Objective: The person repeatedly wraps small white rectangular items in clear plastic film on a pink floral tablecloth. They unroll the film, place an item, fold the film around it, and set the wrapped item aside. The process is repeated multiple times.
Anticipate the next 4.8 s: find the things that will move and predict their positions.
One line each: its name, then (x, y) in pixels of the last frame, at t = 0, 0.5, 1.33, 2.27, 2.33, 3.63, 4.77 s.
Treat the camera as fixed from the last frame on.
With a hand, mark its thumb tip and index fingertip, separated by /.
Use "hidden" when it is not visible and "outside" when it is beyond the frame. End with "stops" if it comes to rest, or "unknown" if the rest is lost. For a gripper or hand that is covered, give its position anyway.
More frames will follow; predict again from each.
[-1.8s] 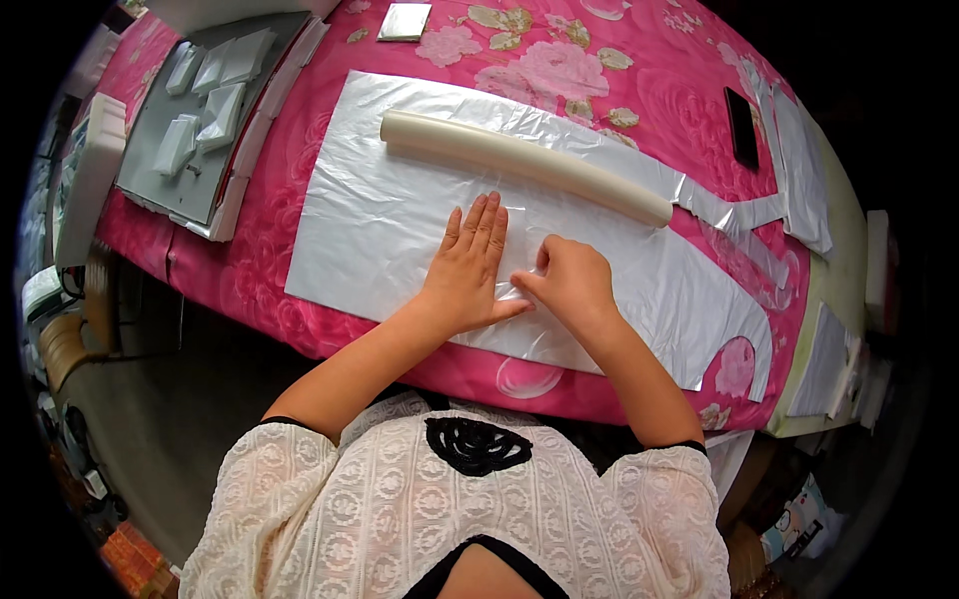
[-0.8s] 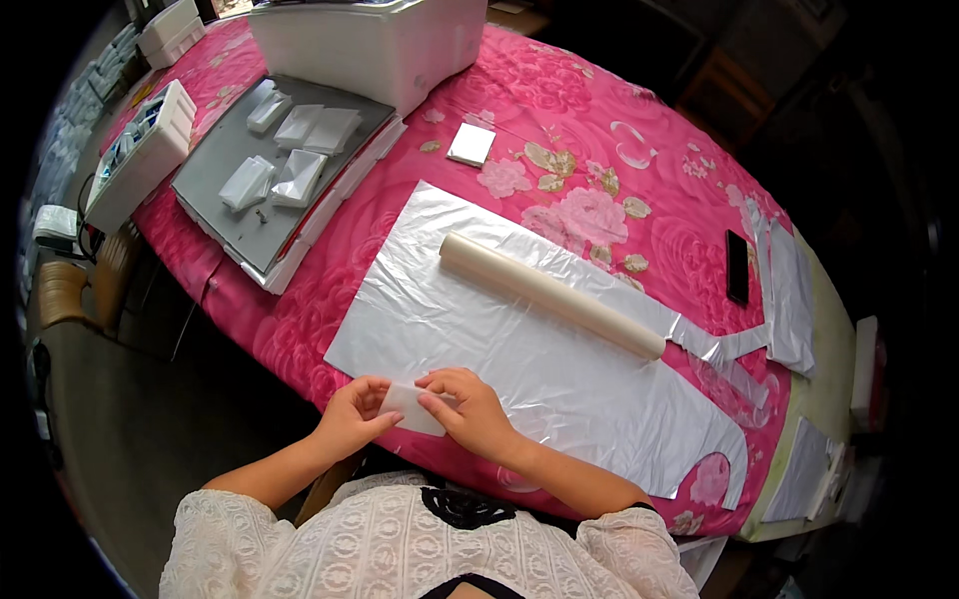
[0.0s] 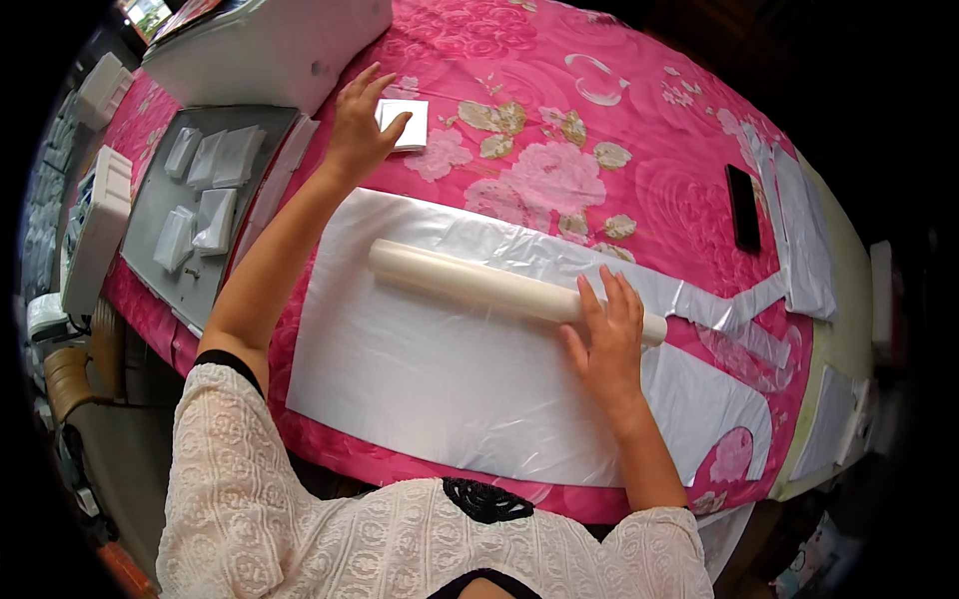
cream plastic roller tube: (517, 294) (519, 374) (616, 429) (607, 412) (608, 412) stops
thin translucent plastic apron: (494, 359) (494, 359) (659, 429) (488, 335) (496, 340) (534, 342) (522, 358)
left hand: (406, 117)/(392, 76) (525, 442)/(530, 375) (612, 481)/(634, 437) (328, 293)/(340, 274) (336, 289)/(356, 268) (579, 426)/(600, 376) (451, 349)/(449, 293)
right hand: (562, 331)/(575, 291) (559, 437)/(570, 394) (691, 436)/(699, 437) (568, 509)/(583, 510) (567, 510)/(582, 511) (822, 319)/(814, 299) (810, 333)/(805, 313)

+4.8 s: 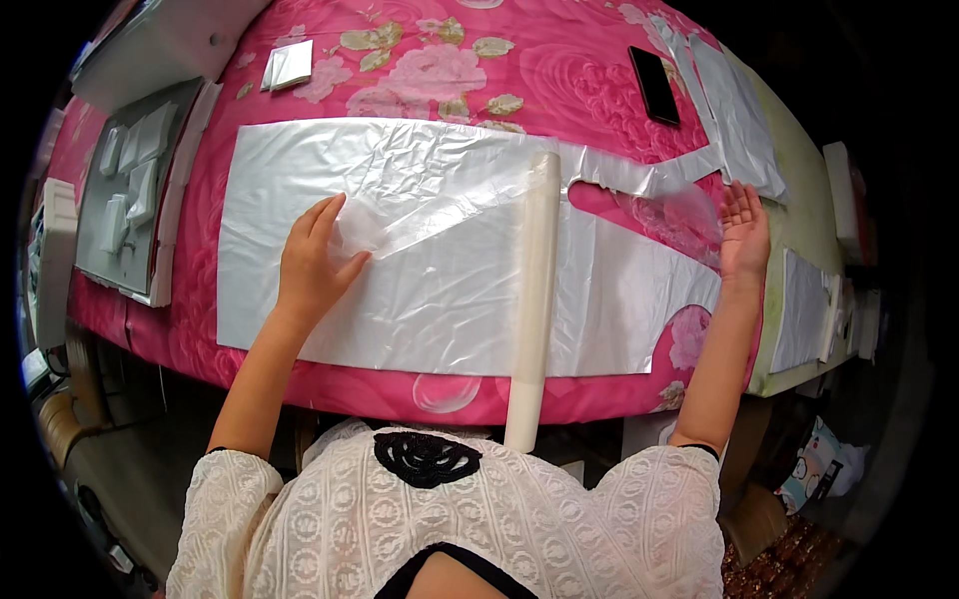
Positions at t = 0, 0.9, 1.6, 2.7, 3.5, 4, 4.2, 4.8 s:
cream plastic roller tube: (535, 299) (338, 280) (269, 281) (349, 344) (341, 349) (339, 348) (346, 367) (371, 357)
thin translucent plastic apron: (435, 255) (330, 263) (257, 267) (364, 295) (349, 310) (349, 309) (394, 278) (437, 242)
left hand: (357, 253)/(341, 194) (263, 368)/(233, 326) (239, 414)/(301, 374) (316, 419)/(344, 420) (290, 406)/(338, 438) (269, 398)/(348, 430) (290, 436)/(344, 444) (311, 384)/(315, 348)
right hand: (754, 199)/(746, 183) (356, 304)/(329, 261) (226, 223)/(252, 185) (433, 163)/(434, 167) (394, 225)/(394, 207) (402, 210)/(408, 215) (456, 158)/(460, 165) (490, 133)/(490, 139)

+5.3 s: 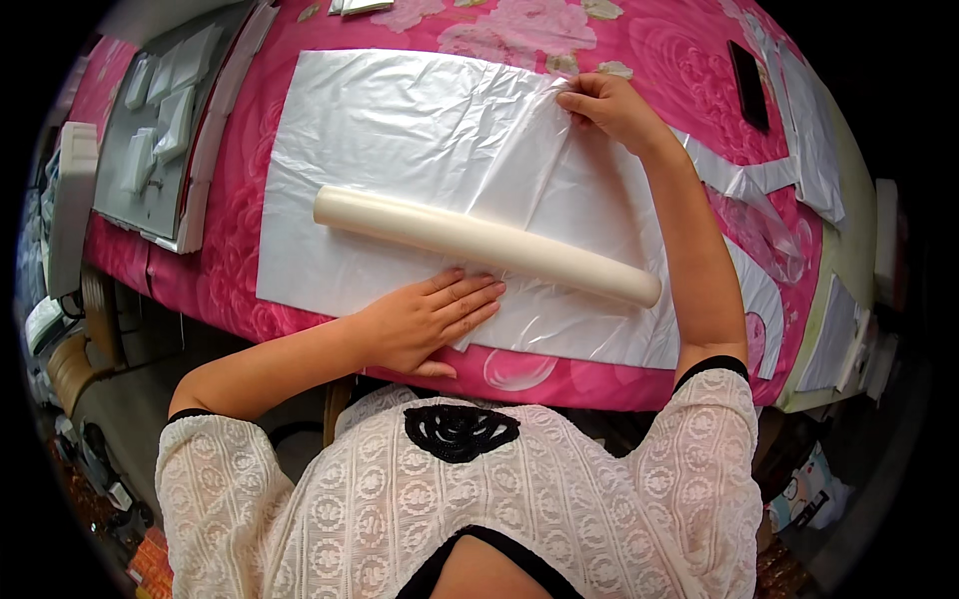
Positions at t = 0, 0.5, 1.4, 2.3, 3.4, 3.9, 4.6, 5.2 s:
cream plastic roller tube: (489, 243) (480, 259) (498, 114) stops
thin translucent plastic apron: (512, 180) (501, 190) (485, 236) (475, 325) (494, 229) (493, 299) (492, 237) (507, 236)
left hand: (459, 376)/(494, 304) (476, 393)/(498, 318) (486, 395)/(506, 334) (446, 318)/(472, 272) (476, 280)/(490, 236) (478, 352)/(486, 304) (472, 243)/(446, 185) (531, 301)/(496, 196)
right hand: (557, 98)/(558, 103) (510, 288)/(498, 239) (530, 131)/(506, 93) (497, 296)/(478, 275) (520, 232)/(505, 193) (522, 287)/(502, 275) (514, 237)/(522, 259) (514, 242)/(527, 259)

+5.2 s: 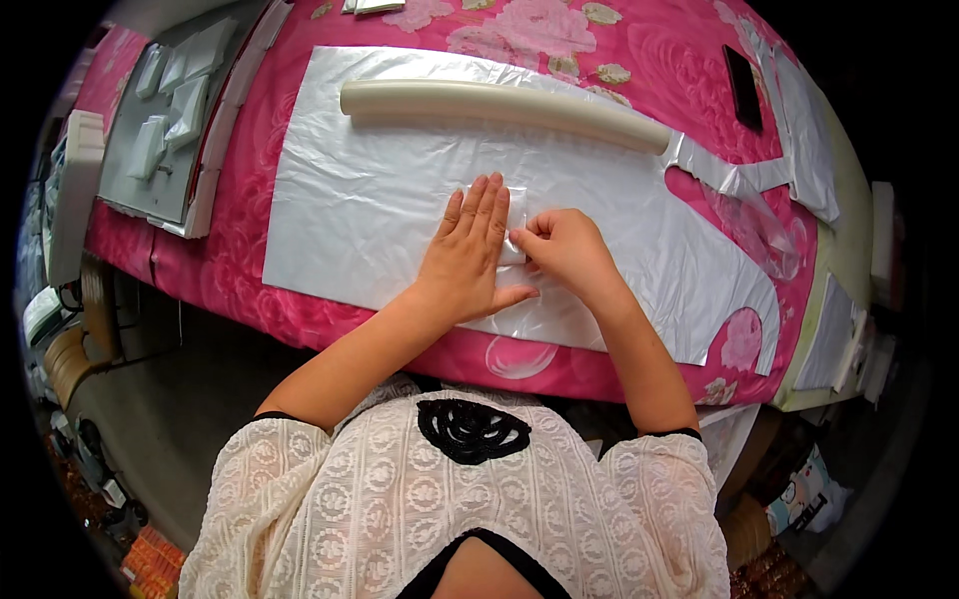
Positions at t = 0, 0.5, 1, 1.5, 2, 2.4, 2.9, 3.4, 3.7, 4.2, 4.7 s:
cream plastic roller tube: (509, 105) (509, 105) (509, 105) (509, 105) (517, 128) (544, 237) (606, 265) (625, 273) (617, 260) (608, 262) (609, 263)
thin translucent plastic apron: (511, 225) (431, 303) (366, 370) outside stops
thin translucent plastic apron: (412, 187) (412, 187) (412, 187) (412, 187) (412, 187) (412, 187) (640, 264) (686, 300) (584, 278) (497, 214) (491, 204)
left hand: (532, 292)/(499, 188) (413, 331)/(423, 321) (370, 372)/(364, 362) (346, 332)/(336, 299) (379, 311)/(383, 277) (554, 305)/(567, 218) (609, 330)/(631, 257) (627, 331)/(647, 267) (566, 268)/(559, 272) (357, 187)/(360, 191) (558, 252)/(601, 211)
right hand: (516, 233)/(528, 251) (435, 247)/(437, 178) (384, 358)/(371, 344) outside (580, 169)/(586, 128) (570, 309)/(587, 261) (759, 317)/(765, 309) (699, 309)/(712, 309) (568, 376)/(589, 350) (572, 384)/(592, 377) (574, 385)/(593, 378)

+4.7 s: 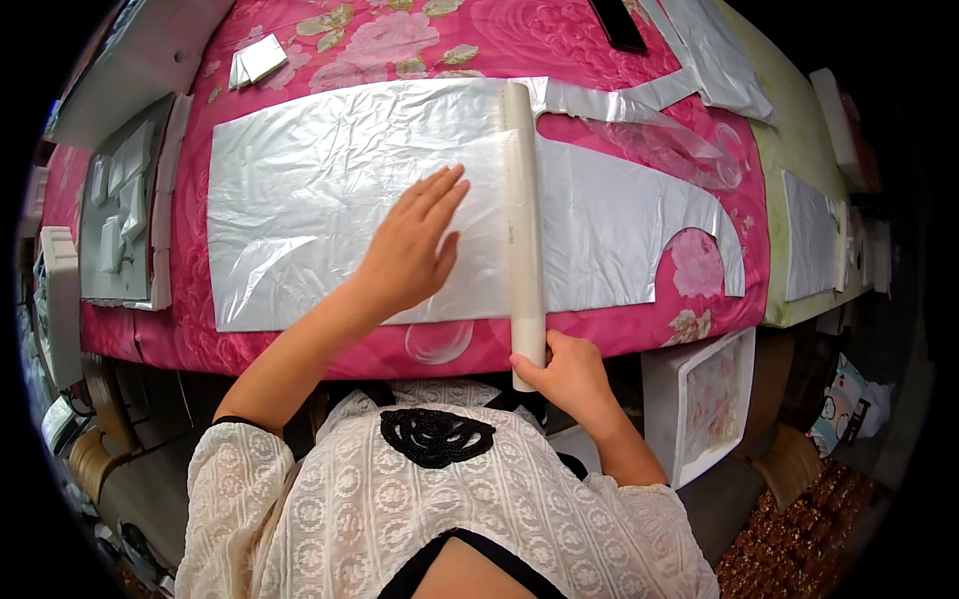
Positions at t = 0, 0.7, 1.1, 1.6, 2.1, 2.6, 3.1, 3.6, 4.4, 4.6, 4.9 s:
cream plastic roller tube: (523, 232) (516, 235) (515, 237) (515, 237) (515, 237) (515, 237) (527, 234) (409, 218) (261, 263) (261, 267) (276, 255)
thin translucent plastic apron: (367, 210) (400, 200) (415, 196) (416, 196) (465, 165) (426, 212) (399, 214) (399, 203) (249, 197) (250, 278) (242, 246)
right hand: (514, 359)/(539, 349) (513, 131)/(512, 145) (615, 78)/(601, 67) (778, 95)/(765, 80) (479, 251)/(464, 95) (845, 162)/(820, 140) (523, 280)/(511, 219) (338, 431)/(298, 392) (197, 255)/(180, 243) (204, 222)/(186, 191) (207, 186)/(241, 153)

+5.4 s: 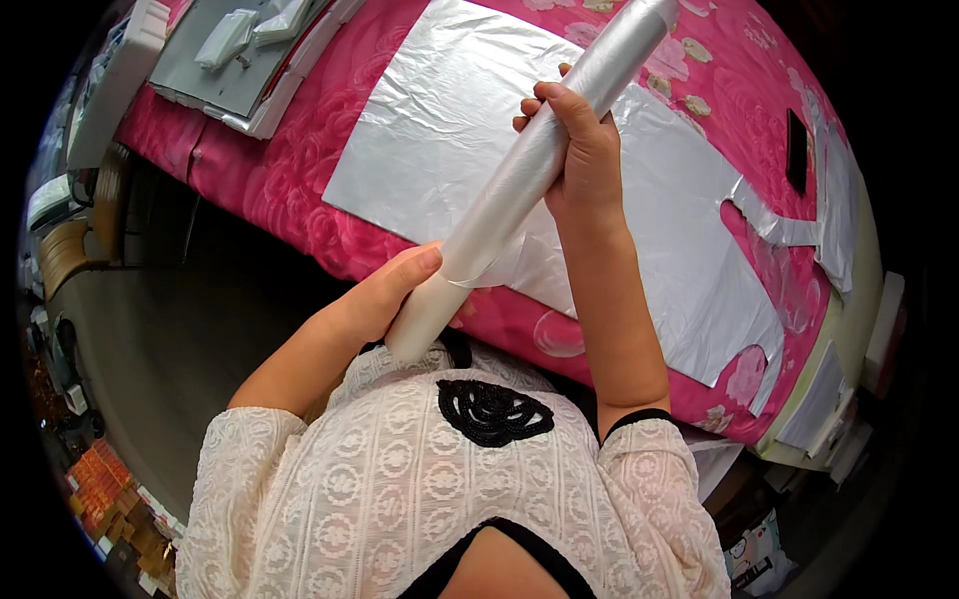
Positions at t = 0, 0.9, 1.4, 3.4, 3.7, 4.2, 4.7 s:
cream plastic roller tube: (524, 177) (486, 258) (426, 307) (581, 242) (610, 105) (614, 121) (614, 121)
thin translucent plastic apron: (536, 159) (526, 222) (619, 189) (577, 178) (551, 210) (536, 278) (537, 285)
left hand: (452, 262)/(483, 272) (406, 336)/(440, 343) (348, 381)/(371, 365) (508, 362)/(549, 304) (509, 363)/(550, 314) (502, 344)/(509, 325) (519, 267)/(545, 237)
right hand: (550, 84)/(559, 71) (603, 150)/(600, 162) (711, 140)/(705, 145) (595, 263)/(586, 221) (611, 127)/(607, 91) (569, 283)/(552, 247) (571, 262)/(566, 241)

